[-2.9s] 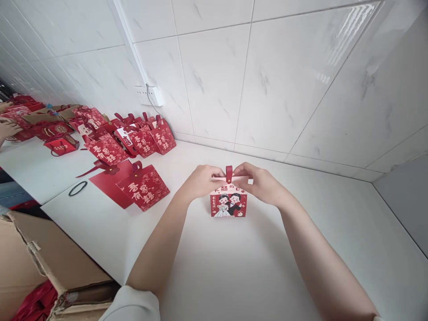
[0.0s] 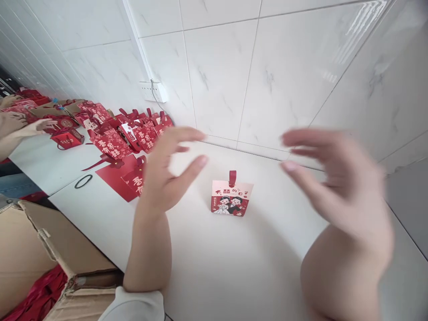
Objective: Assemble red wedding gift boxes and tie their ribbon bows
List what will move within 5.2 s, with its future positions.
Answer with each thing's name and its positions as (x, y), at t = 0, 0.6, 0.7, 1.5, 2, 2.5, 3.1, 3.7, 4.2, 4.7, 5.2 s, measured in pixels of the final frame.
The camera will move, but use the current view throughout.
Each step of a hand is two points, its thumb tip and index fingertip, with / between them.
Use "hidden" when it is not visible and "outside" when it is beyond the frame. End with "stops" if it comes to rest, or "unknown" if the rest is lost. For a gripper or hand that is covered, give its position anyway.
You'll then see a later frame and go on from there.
red gift box with cartoon wedding couple: (231, 199) (231, 199) (232, 199) (232, 187) (232, 187) (228, 191) (230, 191) (232, 195) stops
left hand: (203, 160)/(206, 145) (233, 178)/(232, 185) (235, 178)/(233, 185) (228, 171)/(234, 172) (231, 172)/(231, 176) (232, 172)/(230, 174) (229, 173)/(230, 176) (226, 177)/(229, 181) (228, 180)/(226, 184) (226, 180)/(227, 184) (234, 179)/(230, 180)
right hand: (281, 169)/(265, 156) (246, 177)/(230, 175) (247, 173)/(234, 175) (244, 172)/(239, 172) (239, 168)/(238, 173) (237, 175)/(240, 179) (239, 175)/(239, 179) (241, 177)/(236, 182) (242, 179)/(237, 184) (239, 180)/(237, 184) (233, 170)/(232, 172)

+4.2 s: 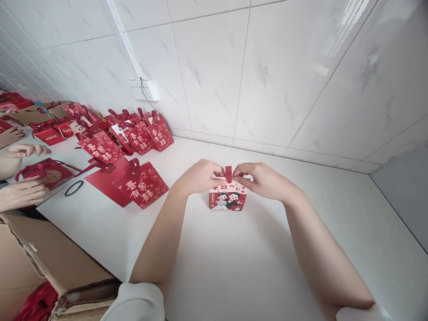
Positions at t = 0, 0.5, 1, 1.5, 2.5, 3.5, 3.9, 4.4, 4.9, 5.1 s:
red gift box with cartoon wedding couple: (227, 197) (227, 197) (228, 195) (221, 190) (217, 168) (219, 165) (220, 161) (219, 163) (219, 166) (212, 163)
right hand: (240, 179)/(235, 184) (237, 179)/(235, 184) (230, 170)/(229, 172) (234, 161)/(220, 166) (227, 175)/(227, 172) (234, 167)/(231, 170) stops

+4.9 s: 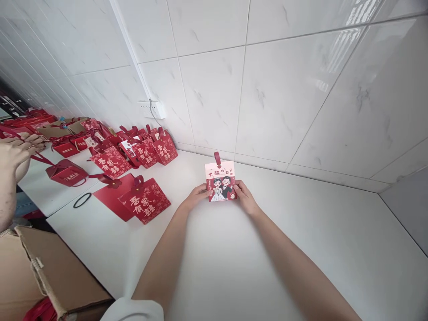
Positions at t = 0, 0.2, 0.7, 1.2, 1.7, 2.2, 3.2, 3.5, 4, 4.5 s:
red gift box with cartoon wedding couple: (221, 182) (214, 180) (215, 178) (223, 180) (223, 179) (223, 180) (227, 188) (228, 191) (227, 194) (228, 189)
left hand: (212, 190)/(215, 187) (204, 182)/(201, 174) (215, 190)/(213, 190) (218, 191)/(217, 194) (216, 194)/(214, 195) (216, 198)/(216, 199) (214, 196)/(214, 195) (215, 201)/(214, 200) (213, 201)/(211, 200) (229, 207)/(221, 201)

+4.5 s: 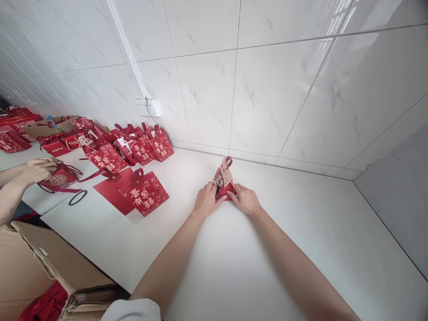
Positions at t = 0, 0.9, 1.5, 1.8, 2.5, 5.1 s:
red gift box with cartoon wedding couple: (223, 181) (222, 180) (223, 179) (222, 179) (217, 191) hidden
left hand: (225, 197)/(217, 193) (216, 197)/(216, 198) (211, 188)/(211, 192) (216, 194)/(212, 188) (206, 185)/(199, 174) unknown
right hand: (229, 192)/(234, 194) (229, 196)/(232, 200) (230, 193)/(230, 192) (247, 178)/(241, 172) (228, 195)/(225, 189) (229, 200)/(229, 205)

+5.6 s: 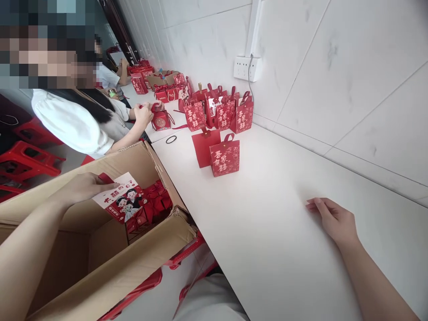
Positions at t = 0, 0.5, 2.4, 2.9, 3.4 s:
red gift box with cartoon wedding couple: (122, 198) (155, 200) hidden hidden hidden
left hand: (121, 186)/(101, 193) (155, 196)/(146, 201) unknown

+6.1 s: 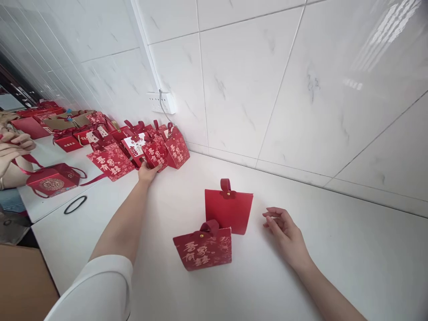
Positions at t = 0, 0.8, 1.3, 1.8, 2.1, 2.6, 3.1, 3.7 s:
red floral gift box with gold characters: (204, 249) (204, 249) (204, 249) (204, 249) (204, 249) (207, 236) (207, 213) (221, 275)
plain red gift box: (229, 210) (229, 210) (229, 210) (229, 210) (229, 210) (232, 217) (223, 188) hidden
red floral gift box with gold characters: hidden (235, 181) (259, 190) (259, 190) (254, 190) (262, 209) outside outside
right hand: (269, 217)/(268, 211) (271, 216)/(267, 212) (259, 241)/(249, 218) (262, 232)/(254, 220) (258, 184)/(261, 169) (269, 191)/(268, 184) (330, 246)/(328, 251) (298, 254)/(317, 262)

